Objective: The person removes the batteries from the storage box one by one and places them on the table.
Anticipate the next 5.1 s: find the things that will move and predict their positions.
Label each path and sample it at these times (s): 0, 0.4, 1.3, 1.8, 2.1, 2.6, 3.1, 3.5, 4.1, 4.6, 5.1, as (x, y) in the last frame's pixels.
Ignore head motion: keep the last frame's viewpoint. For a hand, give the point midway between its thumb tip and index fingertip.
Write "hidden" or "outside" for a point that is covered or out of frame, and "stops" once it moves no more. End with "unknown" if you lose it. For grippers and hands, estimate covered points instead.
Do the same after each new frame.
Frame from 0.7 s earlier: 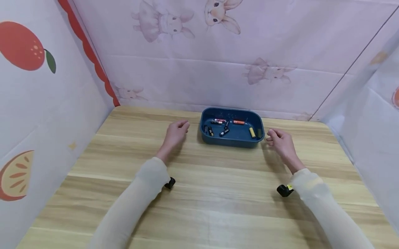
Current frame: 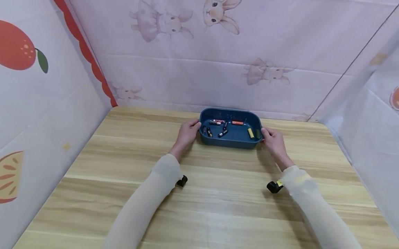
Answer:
dark blue storage box: (231, 128) (230, 129) (219, 145) (213, 157) (209, 164) (205, 177) (201, 184) stops
black and silver battery: (223, 133) (223, 133) (223, 133) (223, 133) (223, 133) (223, 133) (223, 133) (223, 133) (223, 133) (223, 133) (193, 187)
left hand: (196, 121) (197, 120) (184, 136) (175, 149) (171, 156) (164, 167) (159, 174) stops
right hand: (258, 128) (258, 129) (251, 143) (246, 157) (244, 165) (241, 176) (238, 184) (240, 177) (216, 172) (195, 179) (194, 185)

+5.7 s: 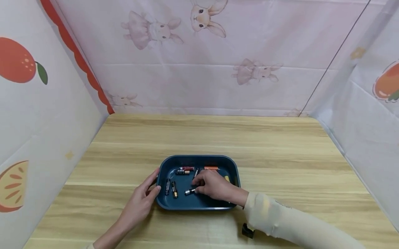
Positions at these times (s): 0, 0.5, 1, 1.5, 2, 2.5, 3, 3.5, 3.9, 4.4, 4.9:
black and silver battery: (192, 191) (193, 192) (201, 160) (261, 111) (273, 127) (255, 152) (245, 155) stops
right hand: (191, 188) (191, 190) (201, 165) (257, 117) (268, 131) (251, 155) (242, 159) (241, 162) (242, 161) (241, 160) (241, 147)

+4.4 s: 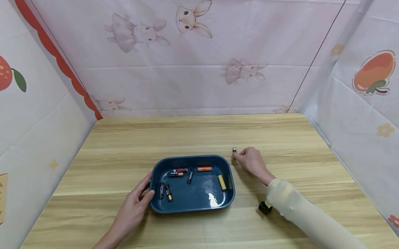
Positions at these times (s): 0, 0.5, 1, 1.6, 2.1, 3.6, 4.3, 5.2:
black battery: (190, 176) (190, 176) (190, 176) (190, 177) (190, 181) (246, 126) (243, 148) (241, 152)
right hand: (233, 159) (232, 145) (209, 153) (189, 173) (188, 180) (240, 128) (239, 150) (237, 156)

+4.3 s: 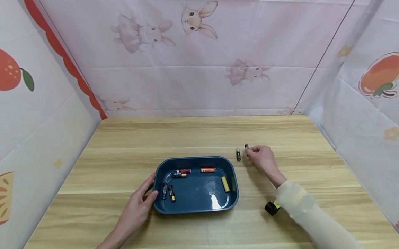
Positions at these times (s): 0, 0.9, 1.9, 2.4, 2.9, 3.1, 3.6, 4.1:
right hand: (243, 152) (241, 157) (242, 155) (238, 142) (219, 149) (213, 156) (212, 172) (207, 172)

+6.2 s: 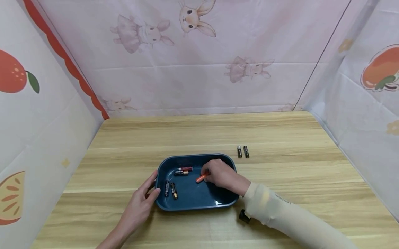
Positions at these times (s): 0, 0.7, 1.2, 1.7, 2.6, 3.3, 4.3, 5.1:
orange battery: (202, 178) (222, 134) (255, 136) (254, 149) stops
right hand: (199, 178) (221, 139) (252, 139) (251, 153) (250, 155) (250, 154) (248, 142) (221, 174)

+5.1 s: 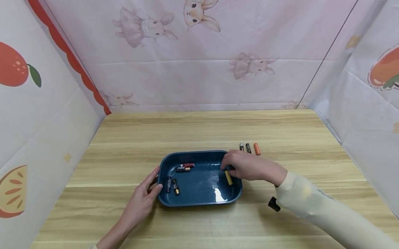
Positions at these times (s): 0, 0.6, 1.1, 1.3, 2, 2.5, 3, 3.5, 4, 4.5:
yellow battery: (229, 178) (220, 179) (208, 171) (203, 170) (196, 157) (223, 132) (260, 127) (268, 144) (264, 148) (264, 148)
right hand: (223, 171) (219, 176) (207, 174) (202, 174) (195, 161) (220, 136) (256, 130) (264, 146) (261, 150) (261, 151)

